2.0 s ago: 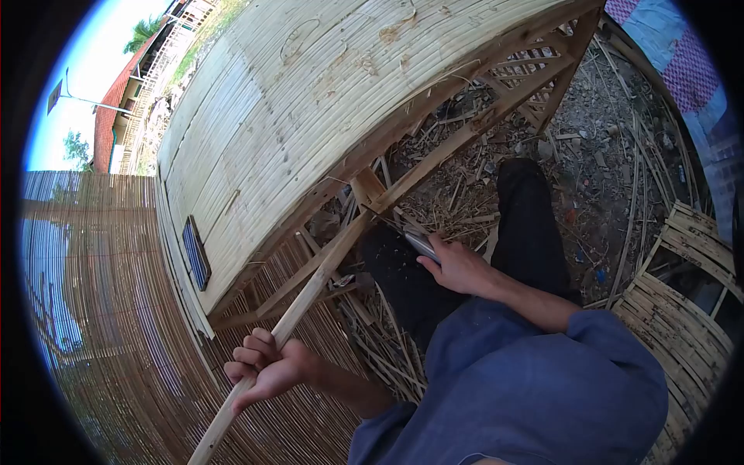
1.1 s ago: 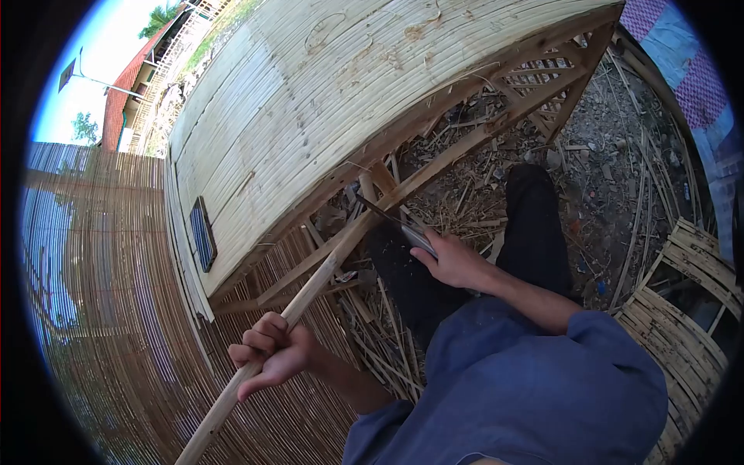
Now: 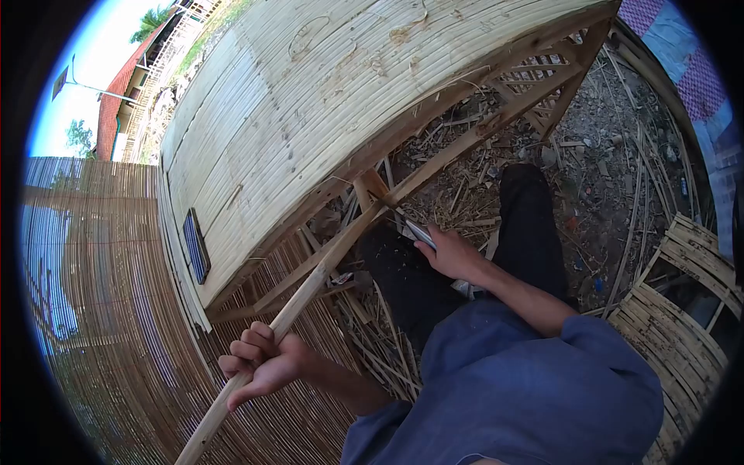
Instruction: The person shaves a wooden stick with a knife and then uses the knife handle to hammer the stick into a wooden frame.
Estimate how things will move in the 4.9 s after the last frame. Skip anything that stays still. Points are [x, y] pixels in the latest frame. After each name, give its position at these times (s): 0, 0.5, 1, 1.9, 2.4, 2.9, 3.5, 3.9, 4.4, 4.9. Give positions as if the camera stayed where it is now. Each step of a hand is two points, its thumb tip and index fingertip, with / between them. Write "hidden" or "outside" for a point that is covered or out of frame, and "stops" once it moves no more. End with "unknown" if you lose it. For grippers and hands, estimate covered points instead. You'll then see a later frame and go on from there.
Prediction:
long flat bamboo stick: [285, 320] [284, 322] [286, 322] [226, 327] [197, 330] [276, 350] [291, 334] [293, 339] [294, 342] [295, 348]
knife with grey handle: [407, 222] [408, 224] [389, 212] [421, 230] [405, 239] [375, 282] [377, 276] [397, 240] [377, 265] [375, 276]
left hand: [226, 409]/[247, 366] [228, 412]/[248, 368] [232, 415]/[250, 369] [193, 374]/[213, 330] [188, 345]/[219, 316] [249, 410]/[270, 372] [257, 418]/[276, 376] [254, 413]/[273, 378] [256, 410]/[274, 380] [263, 414]/[280, 383]
right hand: [420, 245]/[432, 237] [421, 247]/[433, 238] [401, 235]/[414, 225] [430, 254]/[438, 247] [424, 266]/[429, 260] [399, 306]/[402, 286] [400, 297]/[409, 281] [414, 262]/[424, 252] [394, 281]/[404, 265] [396, 297]/[410, 279]

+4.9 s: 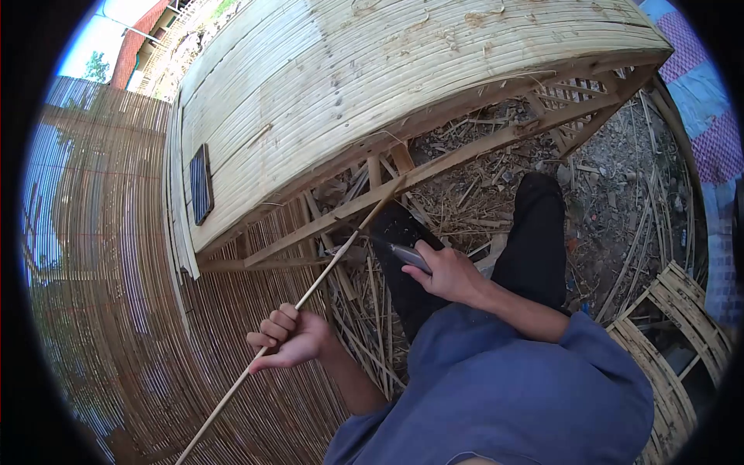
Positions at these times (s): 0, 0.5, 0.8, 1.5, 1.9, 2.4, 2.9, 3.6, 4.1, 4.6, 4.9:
long flat bamboo stick: [295, 309] [296, 307] [302, 310] [317, 313] [318, 313] [319, 310] [320, 316] [324, 316] [330, 317] [335, 324] [344, 321]
knife with grey handle: [391, 248] [386, 250] [387, 235] [387, 258] [399, 248] [404, 242] [403, 243] [410, 238] [396, 258] [423, 213] [413, 240]
left hand: [247, 378]/[272, 346] [248, 375]/[271, 342] [256, 383]/[278, 347] [270, 396]/[290, 354] [271, 396]/[292, 352] [270, 397]/[292, 354] [276, 400]/[296, 357] [278, 399]/[298, 358] [290, 411]/[308, 362] [301, 414]/[318, 367] [309, 419]/[327, 368]
right hand: [409, 273]/[426, 258] [407, 272]/[426, 258] [403, 259]/[420, 246] [411, 279]/[428, 261] [419, 271]/[435, 254] [425, 264]/[439, 250] [425, 261]/[438, 247] [425, 257]/[436, 243] [421, 271]/[432, 256] [434, 240]/[447, 231] [435, 263]/[447, 249]

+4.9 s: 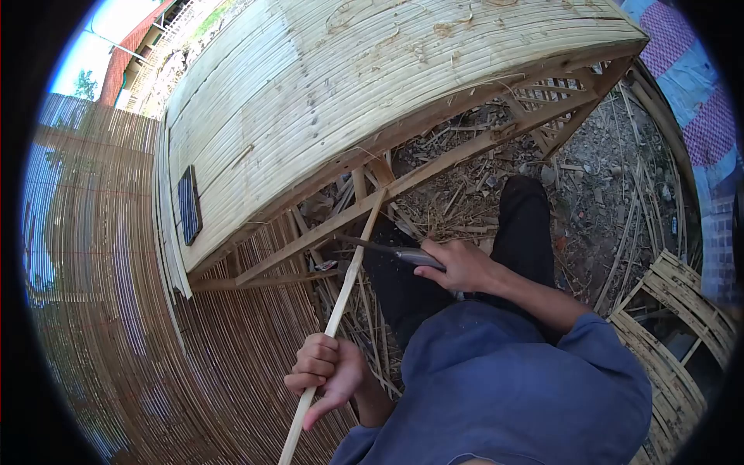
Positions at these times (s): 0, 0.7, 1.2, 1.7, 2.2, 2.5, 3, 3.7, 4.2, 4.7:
knife with grey handle: [395, 251] [408, 210] [407, 228] [405, 234] [400, 226] [386, 269] [387, 256] [395, 223] [404, 221] [389, 230]
right hand: [418, 272]/[430, 257] [421, 232]/[435, 223] [413, 248]/[423, 240] [416, 255]/[425, 243] [413, 245]/[425, 234] [411, 281]/[420, 259] [408, 257]/[419, 245] [412, 243]/[426, 235] [417, 245]/[428, 236] [410, 251]/[423, 241]

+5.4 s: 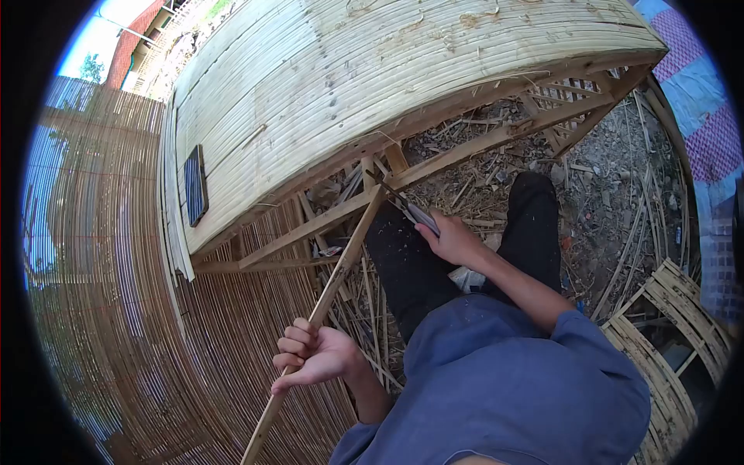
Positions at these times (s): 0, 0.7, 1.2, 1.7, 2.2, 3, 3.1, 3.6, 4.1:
long flat bamboo stick: [315, 322] [319, 321] [315, 320] [324, 321] [325, 321] [323, 306] [321, 308] [322, 318] [316, 316]
knife with grey handle: [407, 205] [394, 250] [393, 249] [404, 234] [401, 241] [390, 246] [389, 248] [381, 277] [410, 218]
left hand: [268, 393]/[299, 363] [272, 396]/[302, 363] [272, 397]/[300, 363] [287, 411]/[310, 365] [289, 410]/[312, 364] [282, 391]/[306, 349] [280, 394]/[307, 352] [276, 401]/[305, 362] [267, 390]/[297, 356]
right hand: [415, 235]/[428, 227] [415, 268]/[425, 253] [422, 272]/[431, 258] [426, 253]/[437, 249] [426, 262]/[435, 253] [413, 264]/[427, 255] [415, 267]/[427, 257] [410, 293]/[422, 277] [425, 243]/[436, 238]

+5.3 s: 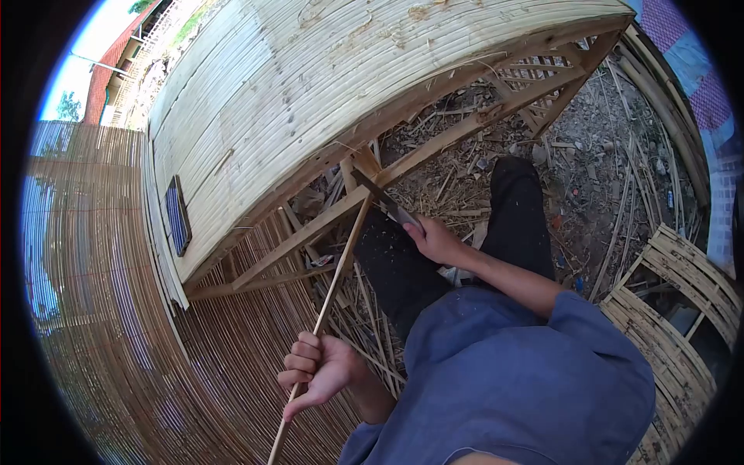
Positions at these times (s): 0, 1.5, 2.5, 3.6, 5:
long flat bamboo stick: [316, 331] hidden [325, 332] [225, 335] [354, 315]
knife with grey handle: [393, 207] [393, 243] [395, 252] [425, 219] [387, 248]
right hand: [401, 241]/[411, 233] [417, 260]/[426, 247] [414, 266]/[423, 258] [437, 243]/[434, 246] [390, 251]/[419, 249]

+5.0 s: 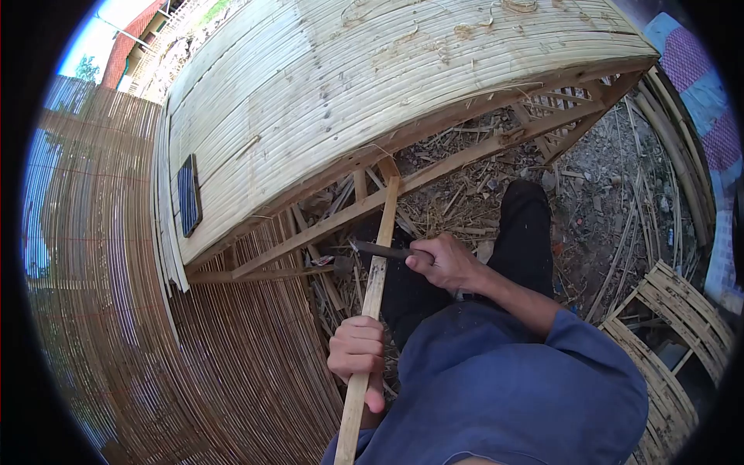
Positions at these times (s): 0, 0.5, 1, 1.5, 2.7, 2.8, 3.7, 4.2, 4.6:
knife with grey handle: [401, 255] [402, 259] [401, 254] [399, 253] [397, 248] [401, 231] [402, 228] [400, 233] [407, 223]
left hand: [374, 420]/[378, 365] [368, 426]/[377, 369] [375, 427]/[379, 367] [378, 432]/[380, 370] [376, 433]/[378, 370] [375, 434]/[378, 371] stops
right hand: [406, 258]/[432, 260] [408, 266]/[436, 267] [408, 257]/[434, 263] [404, 258]/[430, 261] [410, 252]/[430, 264] [408, 236]/[429, 251] [407, 234]/[431, 255] [408, 237]/[433, 248] [414, 224]/[434, 247]

